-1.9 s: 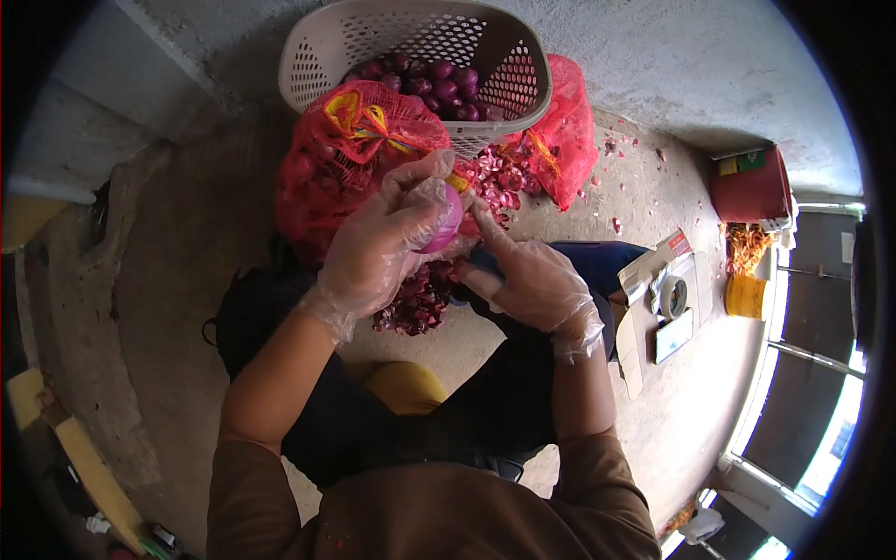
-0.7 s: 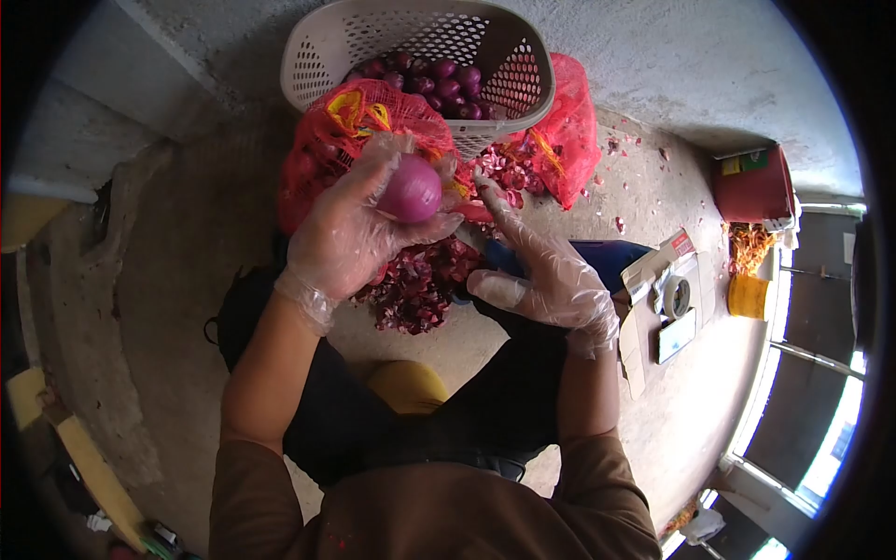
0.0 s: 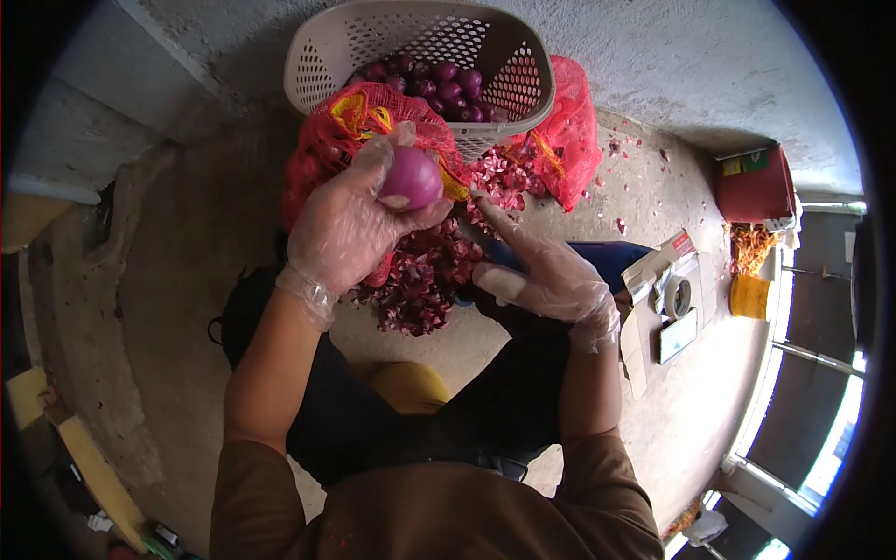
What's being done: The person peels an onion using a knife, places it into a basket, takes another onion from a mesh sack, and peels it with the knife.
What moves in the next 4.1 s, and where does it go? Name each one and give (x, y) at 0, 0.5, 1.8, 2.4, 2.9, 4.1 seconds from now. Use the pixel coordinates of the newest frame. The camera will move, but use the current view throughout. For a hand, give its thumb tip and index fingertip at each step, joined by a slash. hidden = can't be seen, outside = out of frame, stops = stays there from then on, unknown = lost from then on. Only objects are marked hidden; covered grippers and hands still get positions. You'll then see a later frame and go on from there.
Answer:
peeled purple onion: (409, 179) (414, 158) (417, 68) stops
red onion with skin: hidden hidden hidden hidden (397, 159) (455, 193)
small blue-handled knife: (489, 245) (487, 236) (489, 207) (486, 205) (505, 174) (492, 210)
left hand: (374, 145)/(407, 130) (378, 120)/(405, 134) (388, 191)/(403, 144) (401, 192)/(402, 183) (403, 161)/(393, 157) (447, 176)/(454, 144)
right hand: (485, 282)/(485, 202) (481, 263)/(483, 198) (481, 229)/(492, 187) (477, 226)/(487, 189) (488, 198)/(505, 156) (485, 224)/(489, 160)

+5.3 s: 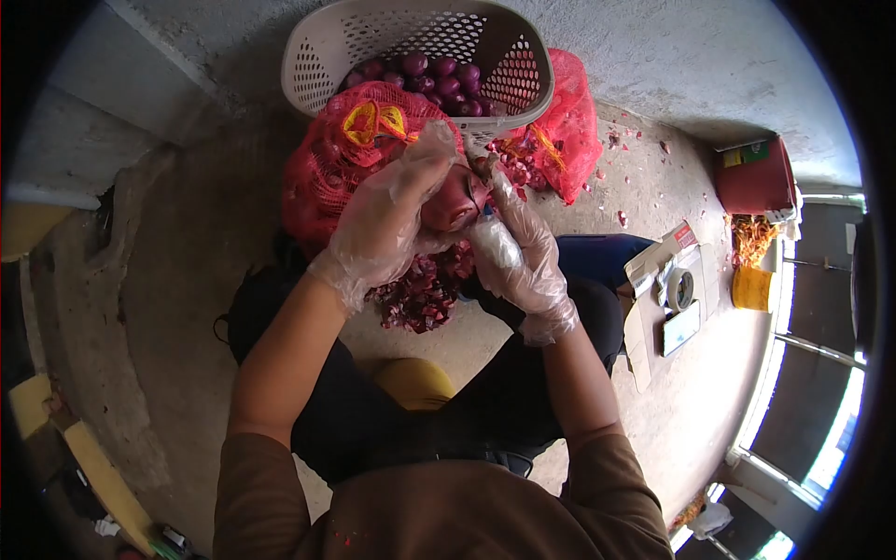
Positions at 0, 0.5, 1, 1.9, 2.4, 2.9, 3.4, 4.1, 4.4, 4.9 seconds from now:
red onion with skin: (451, 197) (457, 186) (458, 190) (433, 176) (442, 189) (444, 190) (447, 193) (458, 204) (458, 203) (466, 180)
small blue-handled knife: (487, 210) hidden hidden (513, 217) hidden hidden hidden hidden hidden hidden
left hand: (434, 159)/(457, 160) (454, 164)/(468, 161) (447, 172)/(473, 153) (416, 158)/(446, 135) (427, 170)/(452, 135) (449, 212)/(443, 139) (453, 201)/(458, 140) (455, 178)/(481, 158) (445, 170)/(480, 155) (455, 181)/(467, 139)
right hand: (474, 230)/(480, 171) (481, 211)/(489, 167) (492, 216)/(495, 168) (503, 227)/(537, 174) (485, 223)/(491, 156) (468, 238)/(467, 188) (467, 234)/(472, 172) (486, 218)/(486, 174) (498, 216)/(491, 164) (520, 200)/(521, 165)

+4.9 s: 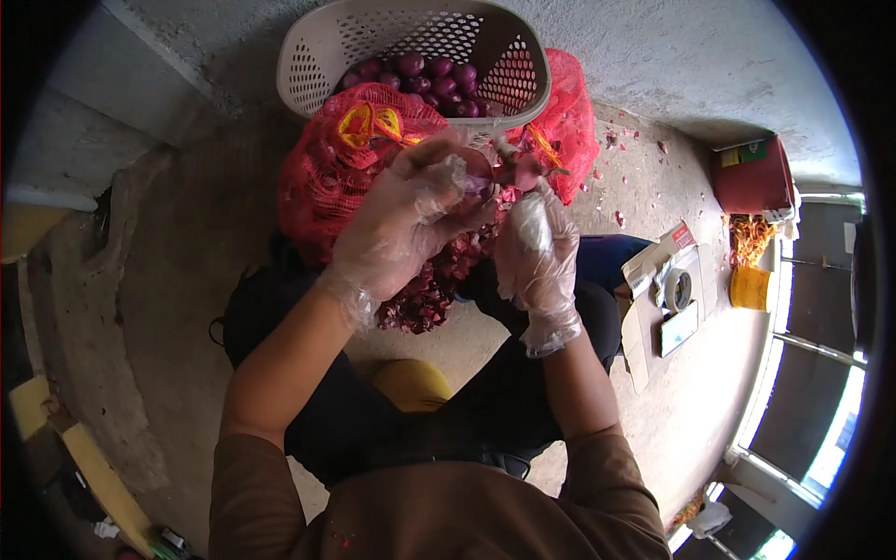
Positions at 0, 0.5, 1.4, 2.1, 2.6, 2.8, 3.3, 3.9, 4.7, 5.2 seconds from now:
red onion with skin: (461, 182) (448, 198) (467, 239) (437, 187) (442, 200) (447, 202) (449, 194) (458, 197) stops
small blue-handled knife: hidden hidden (510, 231) (501, 222) (484, 220) (492, 215) (495, 232) (530, 209) (495, 232) (494, 236)
left hand: (450, 183)/(462, 140) (463, 230)/(486, 157) (487, 263)/(503, 211) (411, 154)/(455, 138) (418, 161)/(462, 149) (418, 154)/(464, 154) (428, 165)/(464, 153) (435, 180)/(470, 150) stops
right hand: (516, 202)/(517, 166) (513, 201)/(538, 164) (502, 241)/(524, 198) (498, 242)/(507, 171) (482, 245)/(480, 177) (487, 237)/(491, 173) (487, 255)/(501, 162) (512, 235)/(512, 167) (489, 250)/(492, 170) (486, 259)/(494, 171)

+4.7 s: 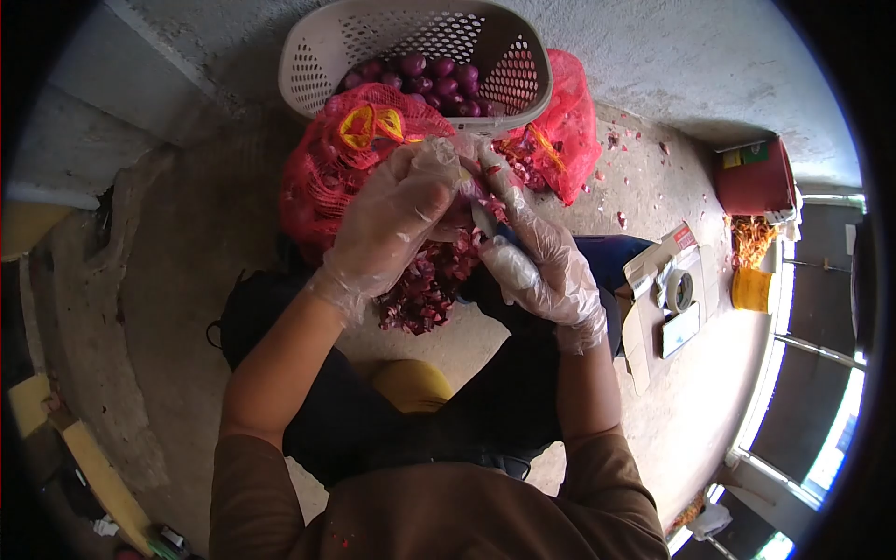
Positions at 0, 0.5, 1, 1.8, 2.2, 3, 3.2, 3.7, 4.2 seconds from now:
red onion with skin: (452, 200) (458, 197) (453, 196) (446, 185) (441, 172) (446, 173) (445, 176) (443, 191) (436, 201)
left hand: (437, 185)/(469, 153) (437, 181)/(464, 147) (433, 176)/(464, 153) (411, 148)/(462, 140) (452, 206)/(450, 124) (453, 212)/(456, 122) (459, 215)/(459, 122) (434, 197)/(463, 137) (418, 160)/(466, 149)
right hand: (490, 249)/(493, 169) (486, 258)/(495, 170) (485, 254)/(489, 177) (496, 240)/(507, 157) (486, 252)/(487, 174) (487, 264)/(494, 171) (484, 263)/(492, 174) (499, 266)/(499, 182) (487, 271)/(484, 185)

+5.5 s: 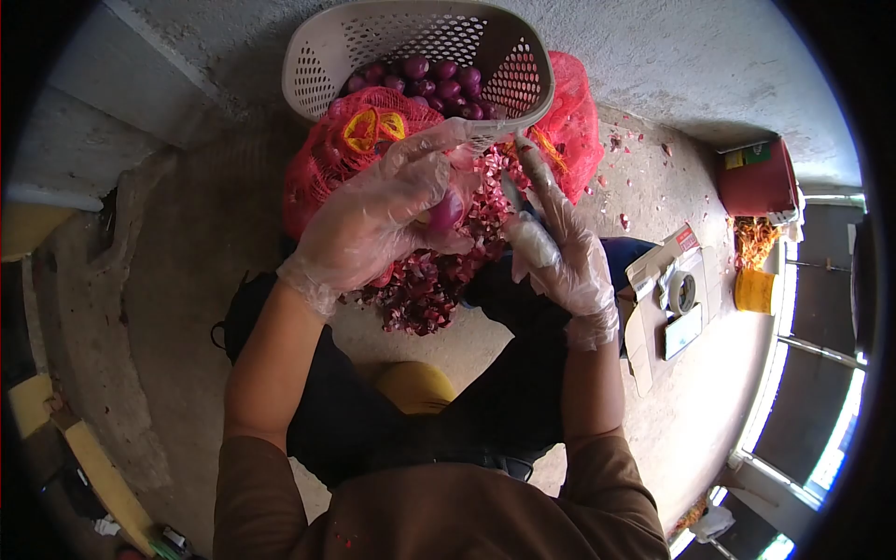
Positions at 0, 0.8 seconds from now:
small blue-handled knife: (521, 206) (498, 230)
left hand: (426, 171)/(455, 146) (399, 143)/(464, 147)
right hand: (511, 226)/(527, 153) (487, 253)/(501, 168)

